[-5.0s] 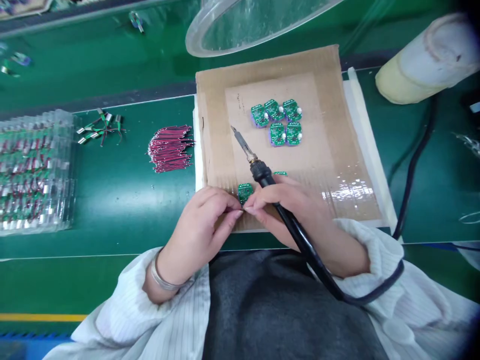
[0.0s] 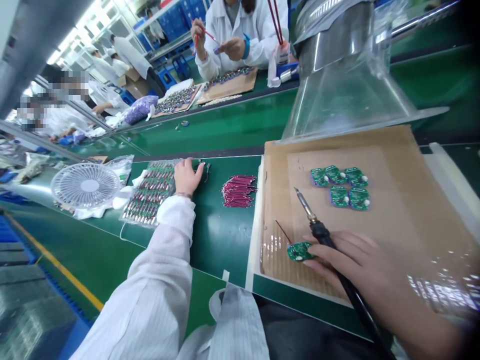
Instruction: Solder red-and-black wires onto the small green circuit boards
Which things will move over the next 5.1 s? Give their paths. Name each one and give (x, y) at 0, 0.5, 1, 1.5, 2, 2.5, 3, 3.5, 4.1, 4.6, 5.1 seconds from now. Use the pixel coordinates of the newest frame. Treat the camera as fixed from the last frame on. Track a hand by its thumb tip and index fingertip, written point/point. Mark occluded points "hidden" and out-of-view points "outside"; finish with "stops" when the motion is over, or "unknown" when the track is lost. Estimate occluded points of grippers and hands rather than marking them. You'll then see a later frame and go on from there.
black soldering iron: (337, 268) (341, 270) (345, 272) (343, 269) (412, 268) (415, 269) (418, 274) (425, 272) (421, 277) (420, 273) (345, 273)
bunch of green wired connectors: (197, 170) (197, 193) (202, 199) stops
green connector with wires: hidden (200, 163) (199, 165) (234, 197) (322, 250) (334, 253) (332, 253) (339, 255) (334, 252) (334, 250) (297, 245)
left hand: (200, 165)/(195, 160) (211, 198)/(209, 193) (202, 159)/(199, 160) (231, 199)/(232, 194) (314, 256)/(324, 260) (323, 259)/(323, 263) (328, 259)/(327, 263) (329, 253)/(332, 264) (324, 257)/(327, 260) (327, 256)/(328, 261) (294, 242)/(293, 248)
right hand: (316, 257)/(308, 252) (317, 262)/(310, 258) (322, 261)/(314, 256) (317, 256)/(311, 250) (336, 250)/(352, 238) (336, 254)/(366, 250) (334, 253)/(364, 251) (343, 257)/(376, 255) (344, 256)/(364, 256) (340, 255)/(366, 253) (323, 258)/(315, 251)

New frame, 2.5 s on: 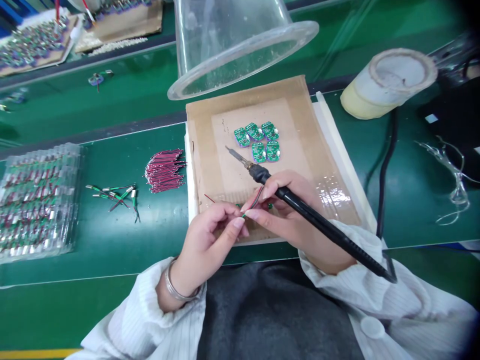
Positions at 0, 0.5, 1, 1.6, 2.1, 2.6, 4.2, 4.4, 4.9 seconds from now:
black soldering iron: (299, 205) (300, 208) (303, 205) (302, 209) (302, 207) (262, 223) (317, 240) (313, 240) (308, 238)
green connector with wires: (247, 212) (245, 212) (248, 213) (248, 211) (247, 209) (217, 216) hidden hidden hidden
left hand: (241, 220)/(243, 223) (245, 218)/(246, 222) (243, 213)/(246, 223) (244, 217)/(245, 219) (244, 215)/(246, 220) (218, 212)/(218, 219) (232, 221)/(232, 227) stops
right hand: (247, 213)/(268, 201) (246, 212)/(267, 202) (253, 213)/(274, 203) (255, 211)/(267, 207) (253, 211)/(269, 203) (247, 216)/(239, 213) (297, 236)/(292, 231) (292, 237)/(289, 232) (287, 231)/(284, 227)

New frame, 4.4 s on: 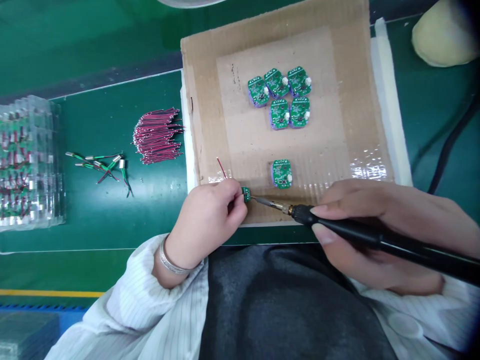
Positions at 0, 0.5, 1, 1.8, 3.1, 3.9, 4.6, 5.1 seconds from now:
black soldering iron: (360, 233) (351, 230) (348, 231) (356, 237) hidden (364, 238) (346, 230) (342, 236)
right hand: (324, 225)/(323, 220) (316, 218)/(313, 213) (313, 217)/(313, 217) (321, 219)/(321, 228) unknown

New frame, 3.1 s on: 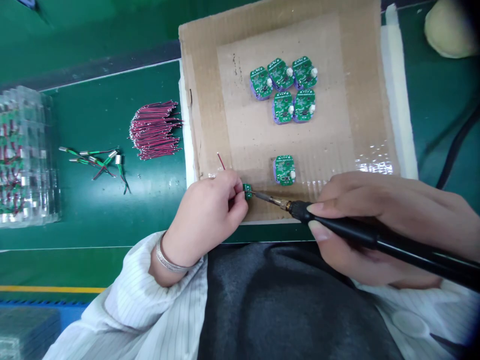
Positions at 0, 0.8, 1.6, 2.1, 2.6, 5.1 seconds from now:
black soldering iron: hidden (375, 238) (357, 229) (352, 235) (384, 208) hidden
left hand: (236, 197)/(238, 199) (236, 196)/(238, 198) (237, 194)/(238, 198) (237, 193)/(238, 198) (237, 193)/(238, 198) (150, 170)/(155, 170)

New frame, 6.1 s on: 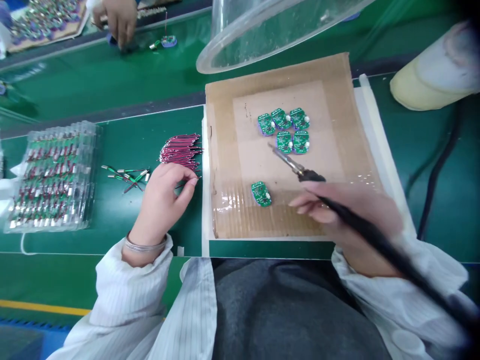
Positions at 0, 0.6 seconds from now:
black soldering iron: (349, 217) (312, 219)
red-and-black wire: (197, 178) (253, 206)
left hand: (194, 179)/(195, 182) (249, 207)/(249, 210)
right hand: (306, 205)/(298, 189) (277, 206)/(272, 197)

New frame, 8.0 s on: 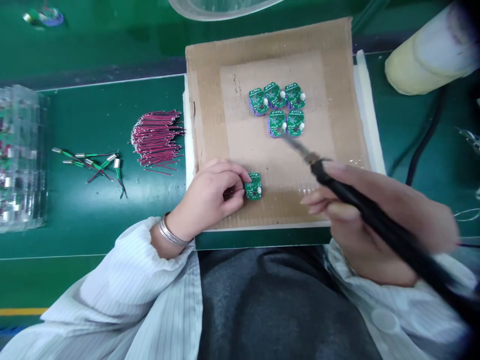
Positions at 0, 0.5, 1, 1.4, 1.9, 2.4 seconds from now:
black soldering iron: hidden (282, 201) (280, 204) (290, 204) (359, 197) (387, 186)
small green circuit board: (253, 185) (250, 191) (247, 190) (254, 190) (263, 190) hidden
red-and-black wire: hidden (241, 169) (242, 167) (243, 166) (249, 154) (249, 154)
green connector with wires: hidden hidden hidden (103, 152) (267, 178) (294, 174)
left hand: (240, 191)/(240, 197) (163, 178)/(168, 175) (121, 164)/(122, 160) (115, 155)/(116, 144) (255, 182)/(240, 177) (291, 185)/(282, 182)

